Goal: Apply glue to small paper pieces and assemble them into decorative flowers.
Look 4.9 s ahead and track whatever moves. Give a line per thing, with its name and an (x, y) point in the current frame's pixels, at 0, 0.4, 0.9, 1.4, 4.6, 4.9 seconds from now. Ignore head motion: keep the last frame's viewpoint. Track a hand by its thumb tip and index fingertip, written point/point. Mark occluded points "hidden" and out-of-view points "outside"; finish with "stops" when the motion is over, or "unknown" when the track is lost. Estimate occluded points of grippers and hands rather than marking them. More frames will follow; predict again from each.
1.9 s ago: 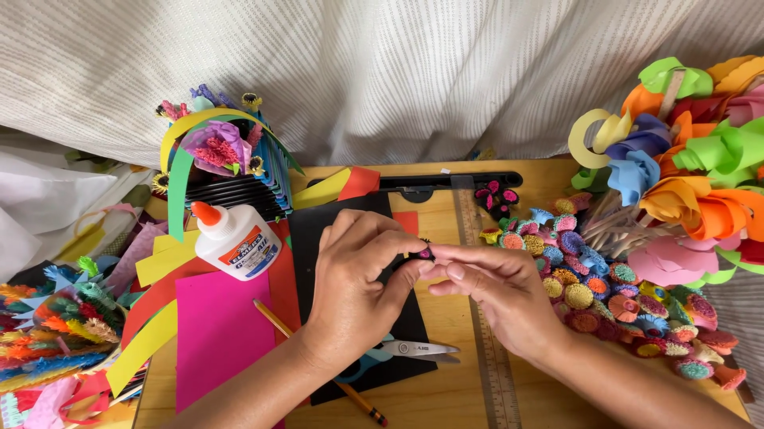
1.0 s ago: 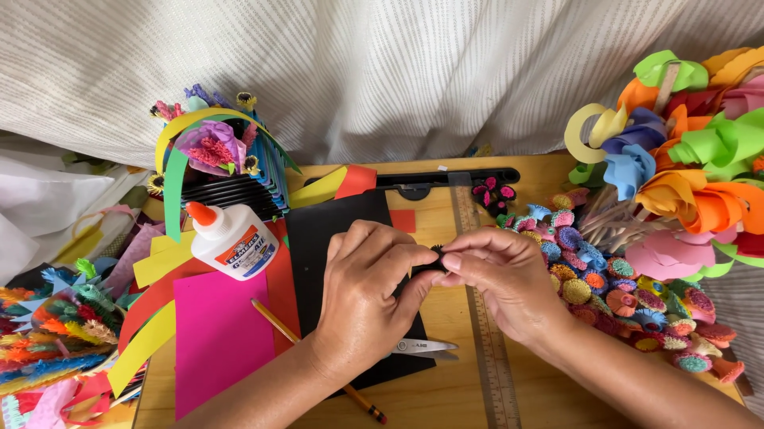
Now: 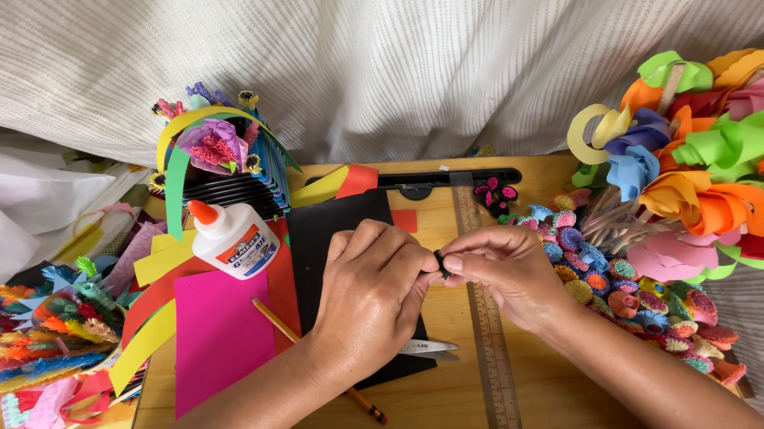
small black and pink rolled paper flower: (441, 265) (443, 282) (447, 283) (423, 250) (455, 246) (458, 246)
left hand: (435, 265)/(431, 271) (438, 269)/(429, 276) (438, 274)/(453, 269) (424, 254)/(418, 245) (347, 362)/(349, 323) (205, 255)/(148, 223)
right hand: (450, 265)/(445, 250) (445, 273)/(439, 270) (452, 275)/(441, 241) (448, 266)/(429, 244) (458, 264)/(459, 240) (458, 265)/(461, 243)

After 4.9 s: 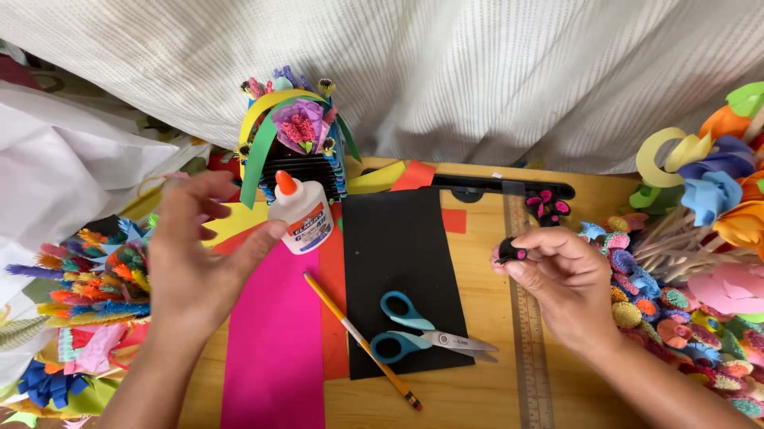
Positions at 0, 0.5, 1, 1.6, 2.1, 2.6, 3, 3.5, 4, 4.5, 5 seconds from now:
white glue bottle with orange tip: (302, 218) (358, 223) (468, 257) (470, 264) (472, 260) (476, 260) (473, 258) (466, 249) (482, 240) (444, 162) (440, 168)
small black and pink rolled paper flower: (511, 251) (484, 295) (478, 296) (474, 293) (468, 289) (467, 288) (467, 289) (473, 282) (479, 306) (515, 274) (531, 260)
left hand: (279, 226)/(234, 190) (373, 244)/(364, 213) (465, 288)/(468, 249) (489, 245)/(509, 233) (493, 241)/(498, 239) (498, 244)/(492, 239) (499, 245)/(486, 243) (448, 277)/(463, 238) (472, 222)/(489, 225) (452, 182)/(440, 152) (456, 187)/(439, 157)
right hand: (509, 270)/(515, 249) (488, 311)/(490, 299) (479, 309)/(481, 295) (481, 298)/(477, 291) (473, 297)/(470, 292) (471, 296)/(469, 290) (470, 296)/(467, 289) (481, 288)/(477, 279) (482, 312)/(480, 307) (520, 280)/(523, 279) (523, 271)/(540, 264)

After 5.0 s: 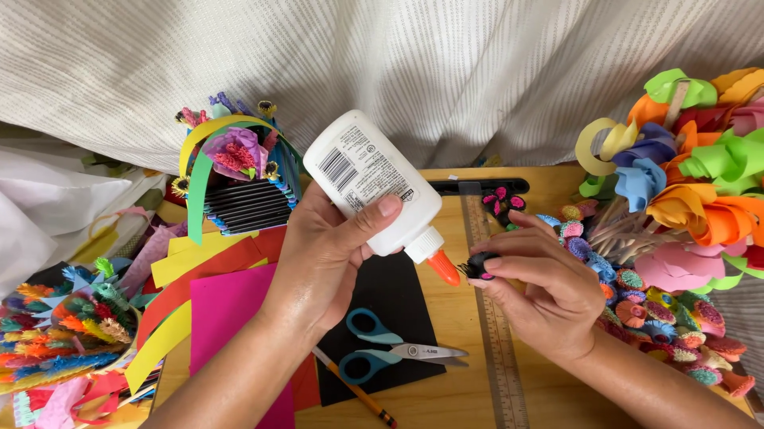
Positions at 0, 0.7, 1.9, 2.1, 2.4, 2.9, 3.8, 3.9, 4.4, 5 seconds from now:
white glue bottle with orange tip: (374, 186) (374, 185) (440, 262) (439, 262) (441, 264) (443, 269) (369, 182) (369, 182) (372, 184) (375, 187)
small black and pink rolled paper flower: (480, 266) (473, 273) (488, 257) (486, 257) (485, 258) (475, 274) (476, 263) (474, 264) (469, 277) (470, 275)
left hand: (394, 203)/(378, 172) (399, 204)/(377, 170) (476, 276)/(464, 245) (474, 276)/(464, 245) (475, 277)/(466, 248) (462, 285)/(466, 250) (386, 205)/(319, 132) (386, 202)/(346, 153) (390, 204)/(353, 160) (398, 212)/(351, 160)
right hand: (473, 278)/(488, 270) (468, 284)/(481, 277) (494, 263)/(495, 265) (492, 262)/(494, 266) (492, 263)/(493, 267) (481, 280)/(474, 280) (471, 275)/(483, 268) (471, 277)/(482, 270) (471, 282)/(475, 280) (468, 281)/(474, 279)

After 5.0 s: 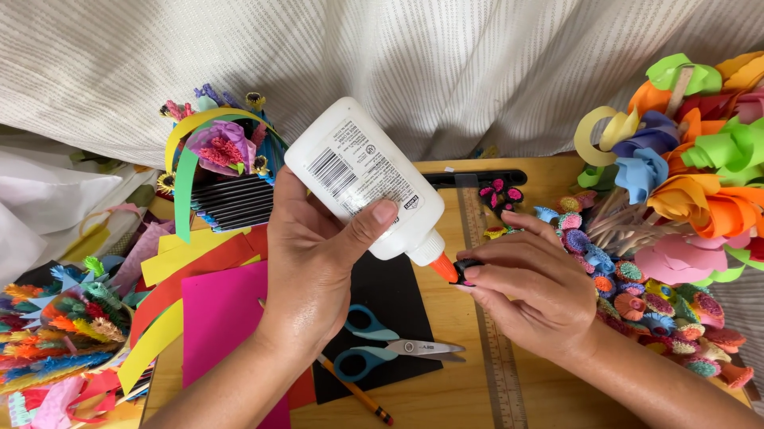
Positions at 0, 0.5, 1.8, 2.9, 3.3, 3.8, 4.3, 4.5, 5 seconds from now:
white glue bottle with orange tip: (365, 182) (366, 182) (368, 185) (359, 178) (423, 233) (445, 258) (447, 254) (447, 258) (444, 268)
small black and pink rolled paper flower: (466, 272) (466, 271) (464, 273) (464, 271) (439, 305) (445, 295) (448, 287) (448, 292) (437, 310)
left hand: (389, 208)/(340, 154) (389, 210)/(340, 160) (392, 213)/(340, 164) (395, 215)/(328, 152) (412, 219)/(401, 192) (421, 228)/(460, 240) (440, 249)/(458, 220) (444, 249)/(459, 233) (447, 259)/(461, 238)
right hand: (463, 278)/(470, 276) (461, 279)/(470, 274) (458, 281)/(467, 277) (468, 279)/(472, 274) (443, 303)/(450, 308) (451, 305)/(449, 298) (461, 292)/(455, 289) (457, 297)/(451, 293) (443, 317)/(442, 312)

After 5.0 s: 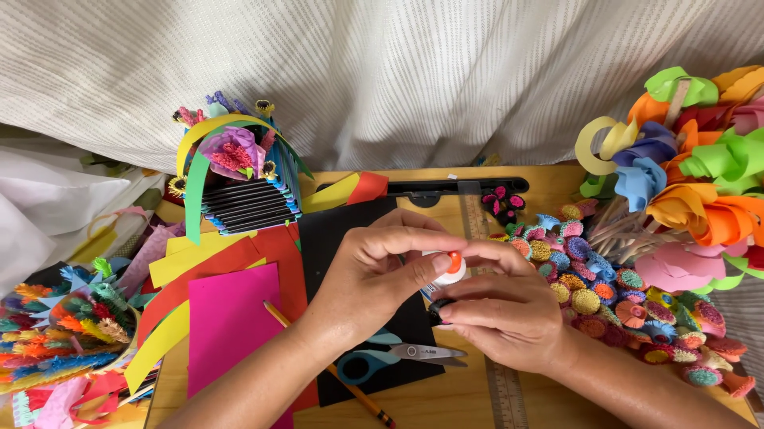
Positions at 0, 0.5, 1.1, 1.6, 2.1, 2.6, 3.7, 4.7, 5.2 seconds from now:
white glue bottle with orange tip: (446, 271) (445, 272) (446, 274) (448, 277) (448, 287) hidden (440, 277) stops
small black and pink rolled paper flower: (439, 312) (438, 313) (434, 316) (451, 317) (437, 331) (437, 330) (441, 321) (435, 319) (434, 317)
left hand: (449, 262)/(463, 242) (452, 263)/(461, 247) (452, 262)/(460, 257) (449, 262)/(467, 253) (438, 269)/(447, 277) (463, 282)/(439, 294) (423, 209)/(416, 205) (458, 262)/(482, 251) (461, 260)/(477, 251)
right hand: (445, 320)/(444, 314) (443, 322)/(441, 318) (444, 321)/(440, 318) (462, 332)/(451, 320) (451, 345)/(436, 338) (447, 344)/(437, 331) (448, 335)/(441, 321) (440, 328)/(438, 321) (435, 329)/(435, 319)

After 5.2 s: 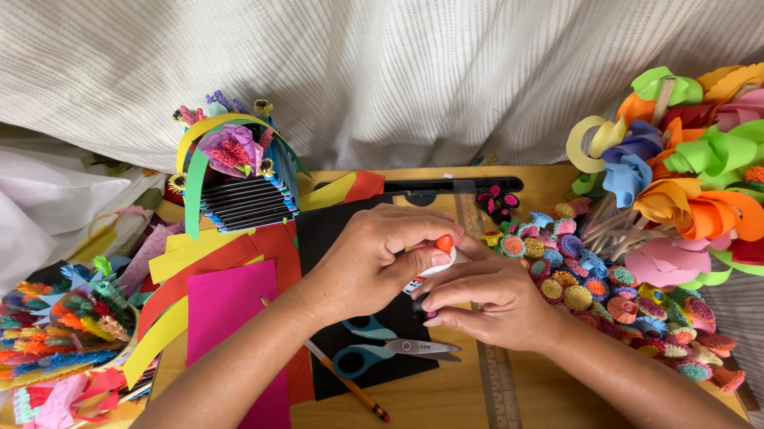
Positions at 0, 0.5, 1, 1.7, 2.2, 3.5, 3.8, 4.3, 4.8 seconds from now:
white glue bottle with orange tip: (430, 268) (427, 265) (445, 283) (341, 152) (358, 164) (368, 174) (371, 174) (369, 173) (357, 166)
small black and pink rolled paper flower: (425, 309) (426, 305) (441, 289) (462, 266) (473, 256) (470, 263) stops
left hand: (449, 251)/(466, 243) (431, 229)/(436, 212) (441, 228)/(457, 256) (364, 177)/(324, 122) (379, 182)/(362, 156) (390, 196)/(375, 166) (395, 198)/(381, 170) (399, 203)/(381, 174) (381, 190)/(367, 165)
right hand: (426, 320)/(427, 310) (429, 316)/(426, 306) (429, 340)/(421, 319) (466, 275)/(467, 269) (469, 266)/(479, 259) (468, 272)/(472, 268) (464, 272)/(474, 267) (465, 271)/(475, 264) (469, 269)/(470, 268)

